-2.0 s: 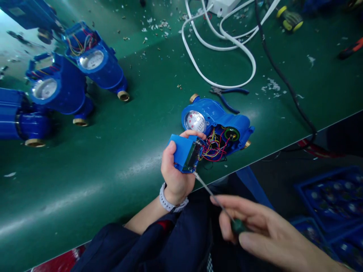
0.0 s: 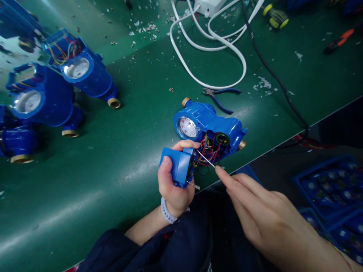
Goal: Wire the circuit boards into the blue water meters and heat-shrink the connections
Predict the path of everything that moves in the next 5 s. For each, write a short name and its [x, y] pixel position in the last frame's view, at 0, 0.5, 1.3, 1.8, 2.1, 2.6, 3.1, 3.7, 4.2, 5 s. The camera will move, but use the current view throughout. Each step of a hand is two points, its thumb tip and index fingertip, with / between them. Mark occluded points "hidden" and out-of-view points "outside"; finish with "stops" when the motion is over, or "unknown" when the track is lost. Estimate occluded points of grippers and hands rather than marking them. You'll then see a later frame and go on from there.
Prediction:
blue water meter body with wires: [209, 131] [209, 131] [209, 131] [209, 131] [209, 131] [203, 135] [197, 141] [196, 142] [201, 137] [204, 140]
blue circuit board module with display: [178, 166] [178, 168] [182, 166] [185, 164] [187, 170] [188, 191] [187, 189] [192, 184] [182, 168] [179, 162]
thin screwdriver with dark green handle: [217, 168] [218, 178] [214, 165] [215, 161] [212, 160] hidden hidden hidden [270, 155] [262, 135]
left hand: [163, 155]/[193, 148] [161, 159]/[191, 150] [163, 155]/[188, 149] [166, 153]/[195, 148] [169, 159]/[200, 152] [169, 176]/[206, 173] [169, 169]/[202, 172] [171, 160]/[198, 162] [165, 148]/[176, 144] [162, 147]/[172, 136]
right hand: [240, 191]/[214, 169] [222, 186]/[206, 168] [231, 182]/[214, 163] [231, 169]/[216, 159] [222, 162]/[216, 168] [212, 168]/[212, 180] [214, 175]/[221, 181] [213, 177]/[225, 178] [264, 165]/[253, 184] [254, 141]/[264, 115]

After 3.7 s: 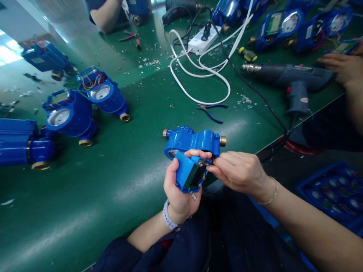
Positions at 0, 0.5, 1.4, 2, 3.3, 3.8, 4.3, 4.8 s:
blue water meter body with wires: [193, 144] [197, 141] [199, 142] [201, 131] [213, 95] stops
blue circuit board module with display: [190, 173] [182, 164] [179, 161] [188, 145] hidden hidden hidden hidden
thin screwdriver with dark green handle: hidden [253, 153] [249, 140] hidden [249, 100] stops
left hand: [174, 156]/[194, 155] [168, 149]/[177, 144] [165, 150]/[173, 140] [175, 135]/[180, 134] unknown
right hand: [206, 168]/[218, 172] [241, 154]/[236, 171] [239, 142]/[245, 122] [216, 135]/[217, 122] unknown

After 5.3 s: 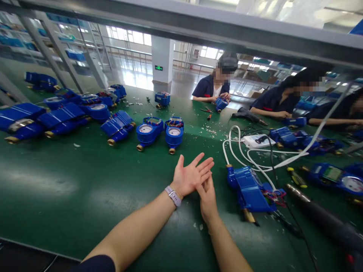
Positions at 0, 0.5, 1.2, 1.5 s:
left hand: [183, 154]/[204, 154] [171, 163]/[196, 161] stops
right hand: [195, 181]/[206, 167] [183, 191]/[180, 179] [180, 196]/[178, 182] [193, 187]/[180, 180]

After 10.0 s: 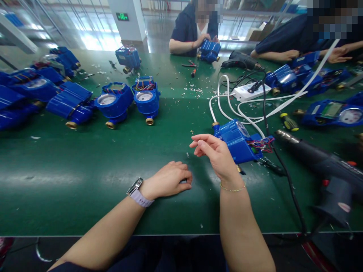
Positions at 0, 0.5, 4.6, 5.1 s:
left hand: [192, 186]/[189, 185] [184, 154]/[184, 157] unknown
right hand: [196, 140]/[192, 139] [186, 159]/[182, 153] [163, 167]/[174, 139] [159, 183]/[157, 165]

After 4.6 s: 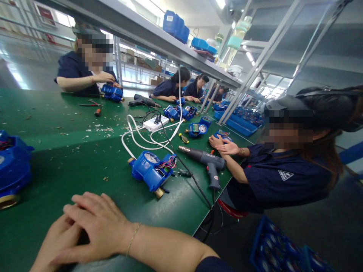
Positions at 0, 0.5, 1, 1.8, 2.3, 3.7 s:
blue water meter body with wires: [150, 171] [150, 171] [150, 171] [150, 171] [150, 171] [133, 183]
right hand: [47, 270]/[65, 209] outside outside/[59, 218] outside [75, 257]/[70, 239] [134, 204]/[136, 195]

